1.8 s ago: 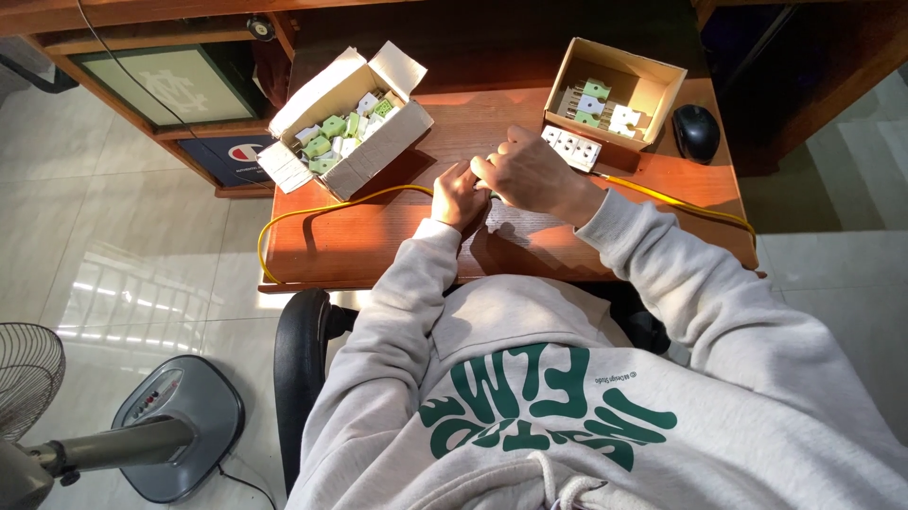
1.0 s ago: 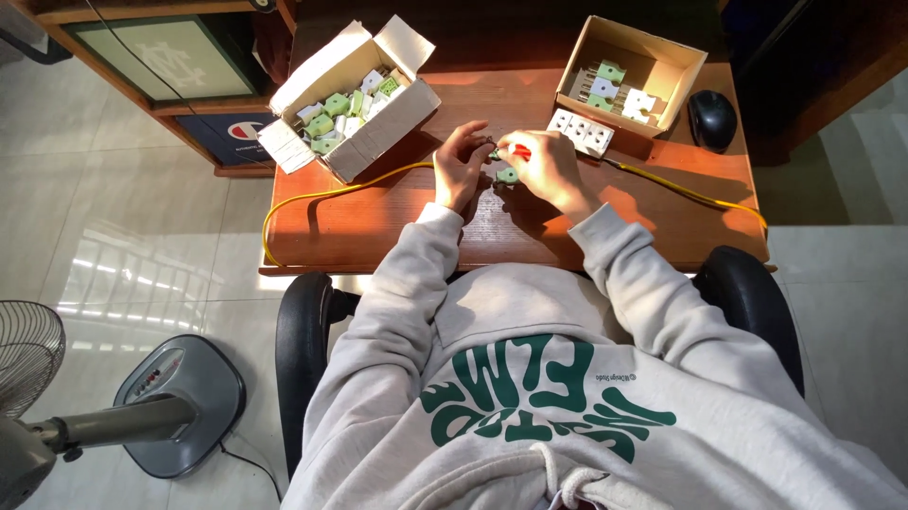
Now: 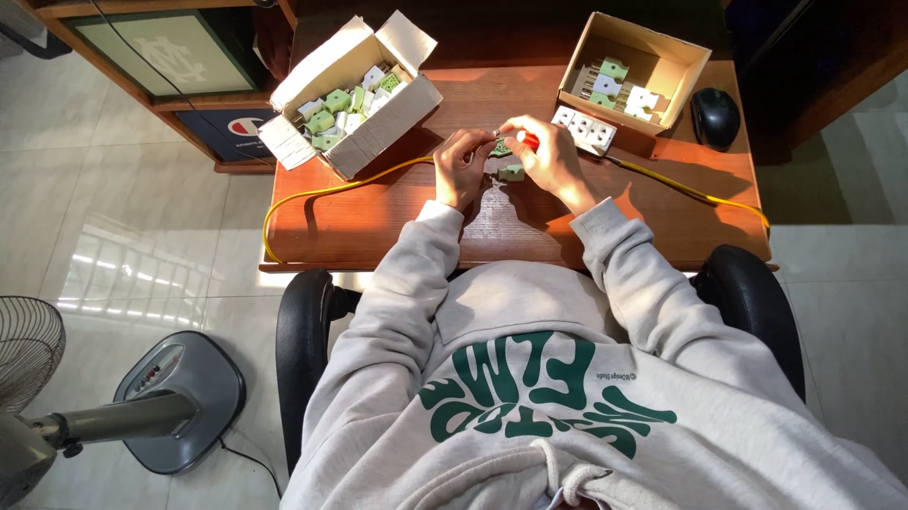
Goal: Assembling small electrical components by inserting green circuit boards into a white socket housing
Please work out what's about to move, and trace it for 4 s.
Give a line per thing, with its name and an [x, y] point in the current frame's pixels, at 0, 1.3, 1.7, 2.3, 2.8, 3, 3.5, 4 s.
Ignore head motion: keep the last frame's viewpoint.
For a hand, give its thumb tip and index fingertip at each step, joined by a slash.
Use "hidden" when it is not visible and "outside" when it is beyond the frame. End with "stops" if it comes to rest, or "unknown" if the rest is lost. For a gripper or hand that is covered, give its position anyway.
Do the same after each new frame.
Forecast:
red and yellow screwdriver: [526, 139] [511, 154] [511, 157] [519, 146] [521, 158] [524, 152] [532, 143] [533, 142]

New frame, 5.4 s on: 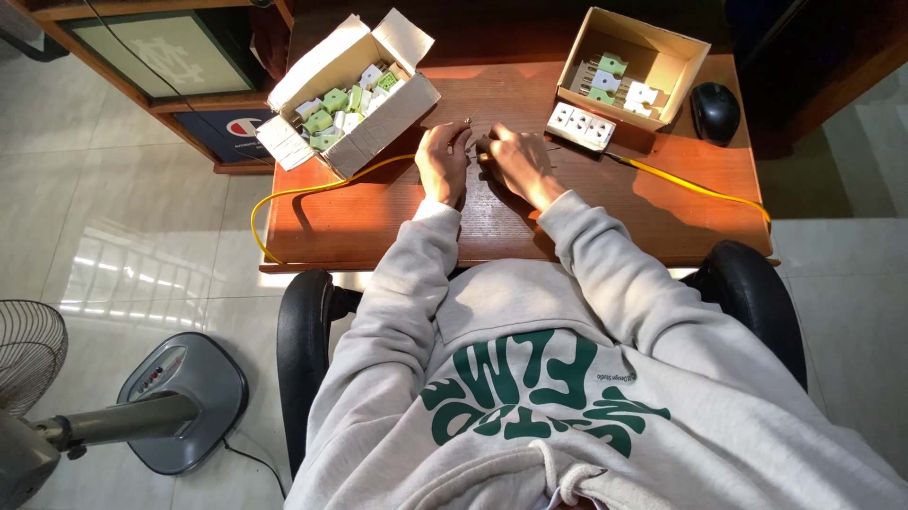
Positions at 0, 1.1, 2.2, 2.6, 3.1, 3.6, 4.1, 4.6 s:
red and yellow screwdriver: [484, 156] [488, 143] [516, 152] [517, 152] [510, 160] [511, 160] [518, 138] [519, 107]
left hand: [471, 128]/[468, 125] [472, 128]/[470, 126] [498, 140]/[492, 130] [500, 140]/[492, 133] stops
right hand: [504, 155]/[495, 153] [481, 131]/[488, 138] [506, 132]/[503, 136] [506, 135]/[502, 137] [511, 138]/[499, 141] [517, 138]/[500, 139] [508, 137]/[508, 122] [500, 108]/[516, 106]

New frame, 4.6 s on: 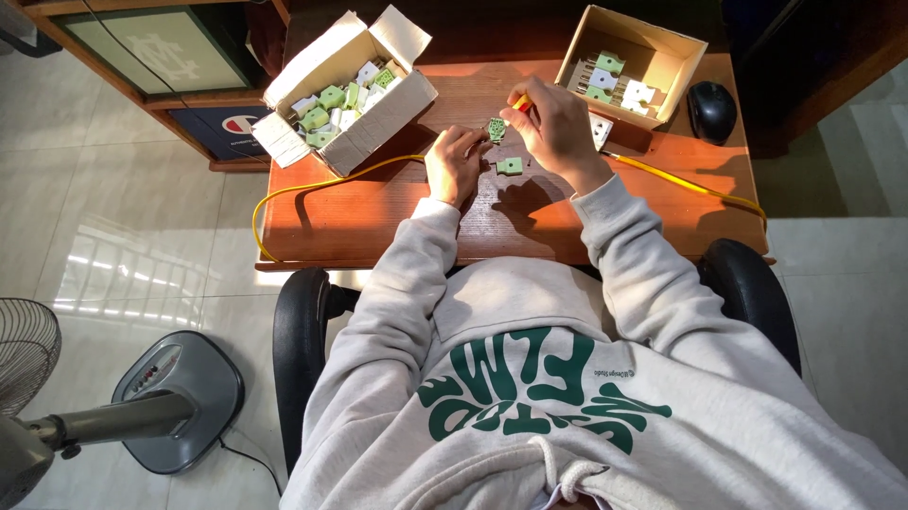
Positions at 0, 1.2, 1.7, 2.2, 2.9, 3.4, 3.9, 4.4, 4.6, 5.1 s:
left hand: [493, 140]/[487, 136] [491, 169]/[485, 162] [486, 163]/[482, 158] [487, 164]/[484, 162] [487, 163]/[488, 158] [491, 161]/[482, 157] [487, 157]/[480, 155] [489, 153]/[480, 155] [486, 158]/[481, 154] [478, 159]/[479, 155]
right hand: [500, 108]/[516, 105] [487, 144]/[499, 147] [487, 139]/[501, 136] [482, 145]/[495, 127] [484, 138]/[493, 130] [480, 143]/[488, 119] [476, 148]/[488, 130] [472, 159]/[491, 138] [476, 159]/[490, 131] [484, 148]/[492, 118]

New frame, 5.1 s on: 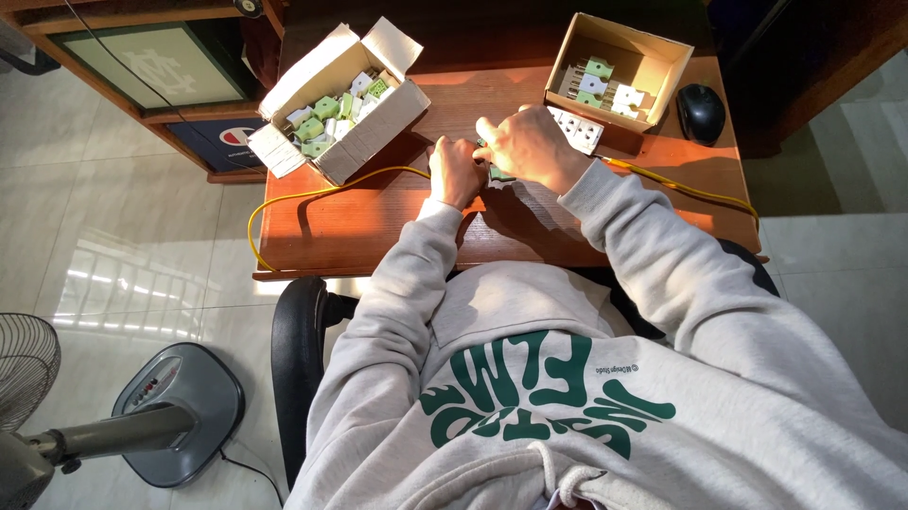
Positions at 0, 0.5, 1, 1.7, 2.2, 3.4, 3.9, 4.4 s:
left hand: [472, 165]/[474, 161] [474, 169]/[473, 166] [479, 140]/[476, 135] [488, 145]/[491, 128] [490, 147]/[501, 138] [497, 162]/[494, 152] stops
right hand: [478, 153]/[485, 125] [468, 157]/[487, 136] [530, 135]/[528, 125] [530, 171]/[524, 151] [514, 146]/[503, 138] [518, 147]/[506, 157] [508, 151]/[504, 157] [502, 147]/[501, 153]

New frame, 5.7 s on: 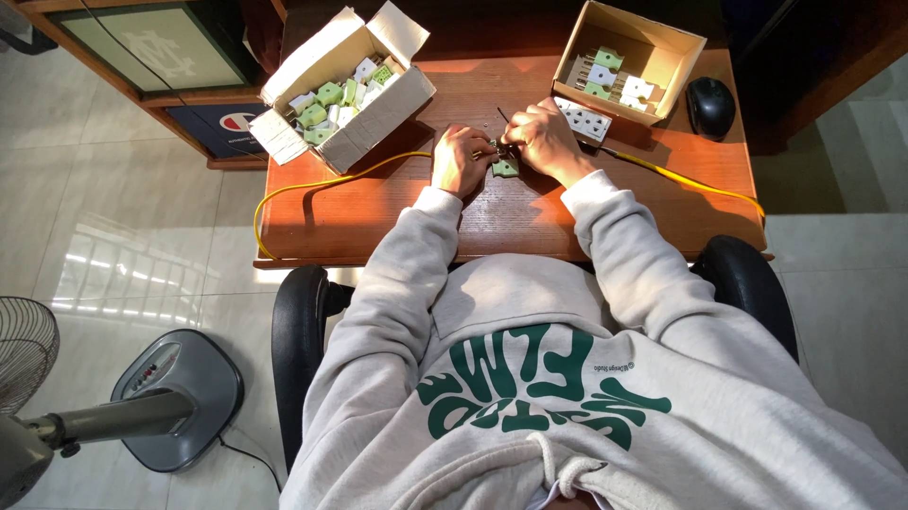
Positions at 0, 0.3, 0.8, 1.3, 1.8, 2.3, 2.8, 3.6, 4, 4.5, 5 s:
red and yellow screwdriver: [505, 119] [503, 118] [504, 119] [504, 115] [503, 114] [502, 110] [505, 114] [507, 113] [507, 115] [505, 111] [523, 135]
green plug cover: [505, 167] [505, 167] [505, 167] [505, 167] [505, 167] [510, 167] [478, 138] [495, 142] [499, 146] [494, 150] [488, 135]
left hand: [500, 156]/[495, 150] [499, 157]/[495, 151] [500, 159]/[495, 153] [496, 158]/[491, 153] [490, 164]/[488, 161] [508, 184]/[506, 166] [479, 145]/[475, 128] [495, 161]/[493, 138] [489, 155]/[489, 138] [495, 159]/[490, 149] [492, 149]/[487, 127]
right hand: [512, 138]/[515, 147] [508, 133]/[516, 148] [508, 146]/[519, 153] [504, 143]/[514, 148] [501, 144]/[516, 148] [491, 144]/[518, 148] [499, 142]/[518, 148] [513, 139]/[515, 141] [515, 143]/[520, 137] [509, 151]/[492, 113] [534, 143]/[534, 140]

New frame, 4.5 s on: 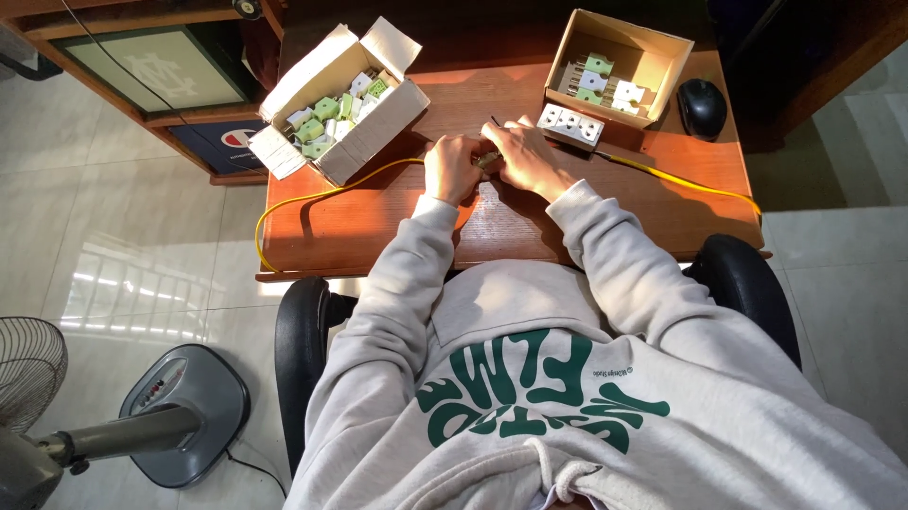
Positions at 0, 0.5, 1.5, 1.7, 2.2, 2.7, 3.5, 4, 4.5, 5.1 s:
red and yellow screwdriver: [495, 122] [512, 145] [517, 155] [515, 156] [484, 143] [485, 143] [521, 157] stops
green plug base with metal pins: [488, 162] [483, 146] [494, 148] [504, 153] [500, 150] [500, 152] [511, 151] [509, 149] [507, 150] [499, 154]
green plug cover: [485, 160] [479, 147] [493, 148] [501, 153] [497, 150] [496, 152] [507, 150] [504, 149] [502, 149] [495, 154]
yellow cable: [342, 188] [337, 191] [350, 202] [355, 204] [351, 204] [351, 205] [354, 207] [354, 203] stops
left hand: [487, 169]/[482, 159] [483, 159]/[477, 139] [504, 160]/[492, 145] [511, 164]/[502, 150] [502, 163]/[494, 149] [504, 162]/[496, 147] [477, 151]/[481, 132] [488, 133]/[485, 131] [479, 128]/[475, 130] [489, 147]/[496, 146]
right hand: [501, 161]/[482, 124] [524, 153]/[524, 150] [522, 165]/[521, 171] [503, 166]/[506, 167] [494, 161]/[501, 160] [495, 158]/[503, 156] [504, 153]/[513, 123] [502, 152]/[511, 121] [502, 154]/[508, 126] [499, 157]/[503, 130]

